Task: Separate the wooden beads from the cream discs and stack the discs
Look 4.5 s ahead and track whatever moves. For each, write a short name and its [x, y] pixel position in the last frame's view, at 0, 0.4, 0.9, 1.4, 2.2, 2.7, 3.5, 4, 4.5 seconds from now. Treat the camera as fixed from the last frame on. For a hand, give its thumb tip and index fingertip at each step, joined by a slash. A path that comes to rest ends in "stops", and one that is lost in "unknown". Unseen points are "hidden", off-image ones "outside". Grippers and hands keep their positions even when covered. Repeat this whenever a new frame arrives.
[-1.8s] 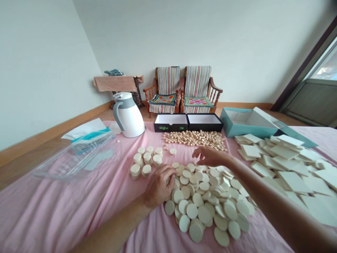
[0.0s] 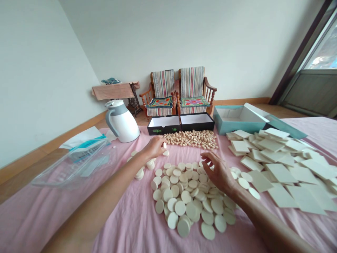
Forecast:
cream round disc: [164, 145] [166, 152] [165, 152] [165, 152] hidden hidden hidden hidden hidden
cream round disc: hidden hidden [188, 166] [183, 165] [164, 152] [165, 151] [165, 150] hidden hidden
cream round disc: hidden hidden hidden hidden hidden hidden [175, 156] [163, 149] [163, 150]
left hand: [164, 148]/[167, 147] [170, 147]/[172, 148] [164, 168]/[169, 167] [159, 173]/[163, 172] [159, 179]/[165, 177] stops
right hand: [205, 163]/[201, 158] [204, 163]/[200, 158] [193, 168]/[186, 165] [185, 167]/[178, 164] [165, 156]/[163, 148] [167, 154]/[165, 147] [180, 158]/[177, 157] [164, 152]/[165, 150] [165, 153]/[165, 150]

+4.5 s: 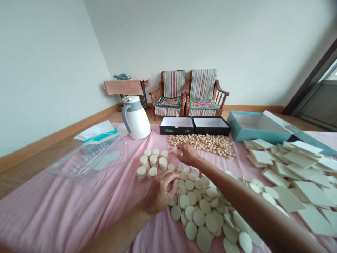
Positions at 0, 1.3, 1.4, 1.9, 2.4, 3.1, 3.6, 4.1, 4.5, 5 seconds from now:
cream round disc: hidden [200, 161] [199, 160] [178, 150] [179, 150] [179, 150] hidden hidden hidden hidden
cream round disc: hidden hidden hidden hidden [201, 170] [200, 164] [181, 149] stops
right hand: [178, 154]/[178, 151] [202, 163]/[198, 158] [201, 163]/[199, 161] [180, 152]/[178, 151] [200, 164]/[196, 161] [203, 167]/[196, 161] [183, 151]/[181, 149] [194, 152]/[192, 150] [214, 174]/[212, 169] [207, 165]/[200, 163]

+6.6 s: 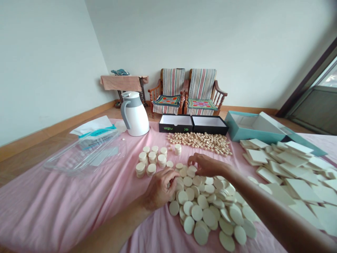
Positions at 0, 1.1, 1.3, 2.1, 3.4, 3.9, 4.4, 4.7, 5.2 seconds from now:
cream round disc: [193, 169] [184, 147] [179, 145] [178, 146] hidden hidden hidden hidden hidden
stack of cream discs: [178, 150] [178, 150] [178, 150] [178, 150] [171, 152] stops
right hand: [199, 171]/[190, 167] [186, 149]/[185, 148] [180, 146]/[179, 144] [198, 169]/[189, 166] [173, 156]/[173, 151] [171, 156]/[172, 150] [178, 160]/[175, 152] [178, 158]/[175, 150] [170, 155]/[168, 146]

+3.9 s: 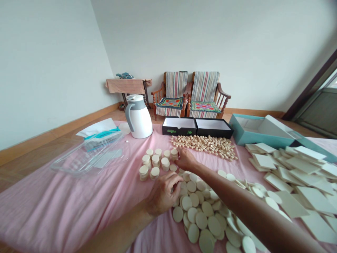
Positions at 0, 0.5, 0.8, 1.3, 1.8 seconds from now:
right hand: [175, 159]/[176, 153] [181, 163]/[178, 155] [182, 161]/[179, 153] [173, 158]/[171, 149] [174, 158]/[172, 149]

